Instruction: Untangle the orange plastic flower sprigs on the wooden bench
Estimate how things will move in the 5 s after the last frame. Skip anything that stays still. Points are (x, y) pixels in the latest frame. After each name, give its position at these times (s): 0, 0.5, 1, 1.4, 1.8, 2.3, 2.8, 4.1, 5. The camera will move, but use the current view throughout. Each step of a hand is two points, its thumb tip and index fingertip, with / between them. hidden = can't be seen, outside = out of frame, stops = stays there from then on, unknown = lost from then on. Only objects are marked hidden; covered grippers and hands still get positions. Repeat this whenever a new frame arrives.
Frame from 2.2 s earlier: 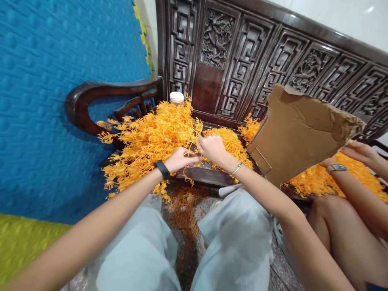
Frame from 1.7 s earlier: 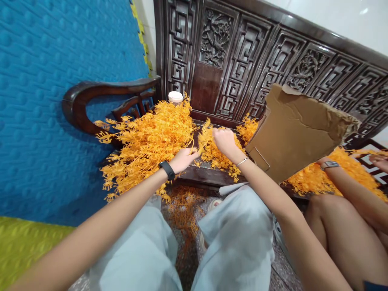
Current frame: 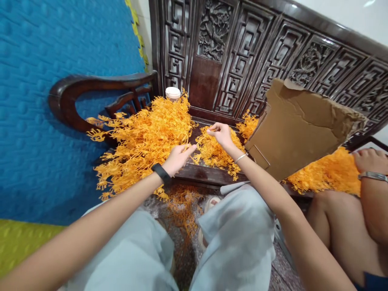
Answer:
orange plastic flower sprig: (201, 148) (208, 150) (213, 167) (205, 157) (201, 153) (207, 151) (211, 147) (199, 152) (202, 147)
left hand: (197, 146)/(188, 155) (208, 151)/(201, 160) (211, 158)/(199, 169) (192, 139)/(181, 150) (192, 140)/(180, 150) (206, 153)/(202, 160) (210, 144)/(207, 151) (193, 148)/(187, 156) (193, 139)/(187, 148)
right hand: (206, 132)/(209, 132) (226, 119)/(226, 120) (227, 128)/(227, 128) (216, 124)/(207, 140) (211, 140)/(208, 143) (218, 135)/(218, 139) (219, 125)/(217, 127) (228, 128)/(229, 129) (219, 126)/(213, 135)

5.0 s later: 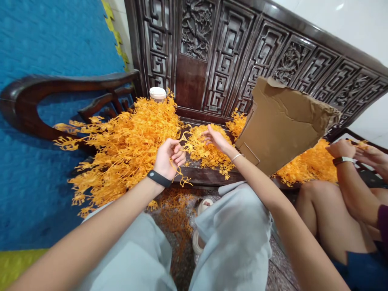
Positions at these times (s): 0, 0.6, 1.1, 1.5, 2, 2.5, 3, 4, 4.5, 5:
orange plastic flower sprig: (189, 149) (196, 149) (203, 151) (201, 171) (189, 153) (186, 148) (189, 147) (207, 169) (199, 159) (180, 146)
left hand: (180, 141)/(173, 152) (190, 149)/(184, 158) (202, 156)/(195, 168) (200, 168)/(191, 182) (180, 146)/(170, 164) (177, 140)/(168, 157) (180, 145)/(169, 161) (208, 169)/(194, 180) (196, 154)/(184, 165) (170, 140)/(159, 152)
right hand: (207, 126)/(202, 136) (211, 128)/(216, 133) (215, 120)/(218, 122) (216, 124)/(218, 126) (217, 124)/(214, 128) (205, 128)/(199, 136) (203, 125)/(204, 130) (221, 125)/(223, 126) (215, 127)/(218, 123) (195, 135)/(193, 140)

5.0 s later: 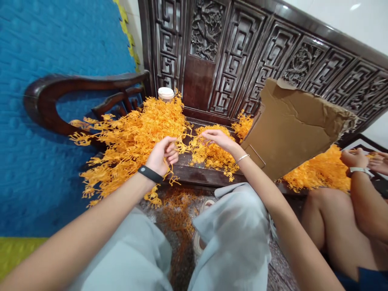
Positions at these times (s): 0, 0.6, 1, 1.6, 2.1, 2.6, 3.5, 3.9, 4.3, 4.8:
orange plastic flower sprig: (187, 145) (193, 148) (189, 168) (185, 149) (181, 142) (178, 139) (195, 147) (197, 143) stops
left hand: (177, 139)/(166, 151) (187, 145)/(175, 154) (184, 153)/(169, 163) (182, 142)/(170, 153) (176, 137)/(165, 147) (171, 133)/(160, 146) (190, 143)/(179, 153) (192, 143)/(183, 152) (193, 143)/(185, 153) (195, 141)/(188, 151)
right hand: (202, 135)/(200, 140) (209, 126)/(211, 134) (235, 124)/(234, 128) (225, 130)/(226, 127) (206, 128)/(205, 131) (198, 131)/(200, 140) (213, 126)/(214, 129) (212, 125)/(212, 128) (212, 124)/(212, 127) (215, 122)/(213, 124)

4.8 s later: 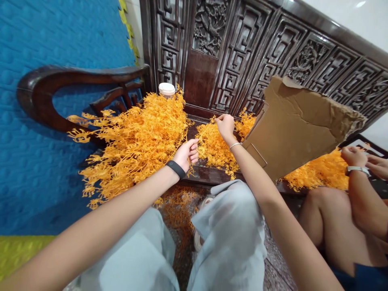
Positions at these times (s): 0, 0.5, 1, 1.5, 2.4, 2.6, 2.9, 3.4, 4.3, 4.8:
orange plastic flower sprig: (202, 141) (206, 162) (188, 151) (180, 141) (198, 143) (203, 147) (203, 142) (209, 156) (198, 146) (197, 137)
left hand: (199, 140)/(191, 150) (205, 152)/(193, 164) (185, 142)/(172, 158) (176, 133)/(166, 146) (193, 142)/(183, 154) (201, 148)/(193, 158) (201, 144)/(195, 154) (208, 149)/(197, 163) (196, 140)/(189, 150) (193, 135)/(186, 147)
right hand: (218, 120)/(216, 122) (230, 121)/(230, 124) (227, 128)/(229, 125) (206, 127)/(204, 131) (209, 126)/(211, 130) (215, 127)/(213, 131) (215, 123)/(211, 125) (225, 122)/(225, 124) (230, 126)/(233, 124) (210, 130)/(209, 137)

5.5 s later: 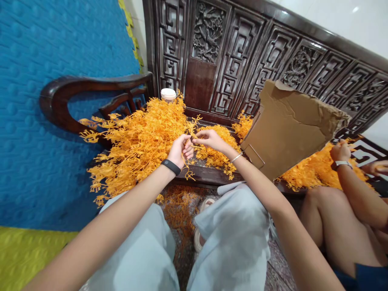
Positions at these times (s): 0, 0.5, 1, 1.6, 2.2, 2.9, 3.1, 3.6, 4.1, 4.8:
orange plastic flower sprig: (193, 133) (195, 133) (203, 132) (204, 131) (205, 151) (177, 142) (174, 139) (186, 139) (191, 145) (198, 168)
left hand: (191, 136)/(185, 147) (195, 138)/(190, 147) (204, 135)/(200, 144) (204, 134)/(201, 141) (206, 148)/(198, 158) (169, 137)/(159, 149) (165, 136)/(156, 148) (180, 138)/(171, 149) (184, 145)/(180, 156) (182, 162)/(168, 176)
right hand: (193, 142)/(194, 142) (209, 124)/(208, 130) (210, 115)/(207, 119) (211, 116)/(207, 117) (224, 126)/(226, 121) (202, 133)/(198, 145) (201, 137)/(201, 147) (194, 139)/(189, 151) (211, 130)/(213, 134) (236, 128)/(240, 128)

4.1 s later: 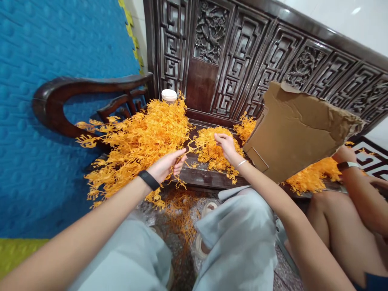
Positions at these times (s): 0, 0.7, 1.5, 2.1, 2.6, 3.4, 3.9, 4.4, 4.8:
orange plastic flower sprig: (194, 149) (203, 176) (189, 155) (191, 152) (194, 148) (204, 151) (207, 145) (206, 140) (204, 139)
left hand: (187, 150)/(183, 162) (185, 169)/(171, 184) (172, 157)/(159, 175) (172, 152)/(161, 169) (179, 151)/(167, 167) (204, 157)/(193, 170) (206, 149)/(197, 160) (206, 143)/(199, 155) (204, 141)/(197, 152)
right hand: (214, 133)/(216, 137) (239, 130)/(243, 130) (211, 126)/(203, 139) (213, 149)/(215, 148) (217, 140)/(214, 144) (224, 124)/(222, 134) (219, 120)/(218, 127) (218, 117)/(217, 123) (215, 115)/(214, 121)

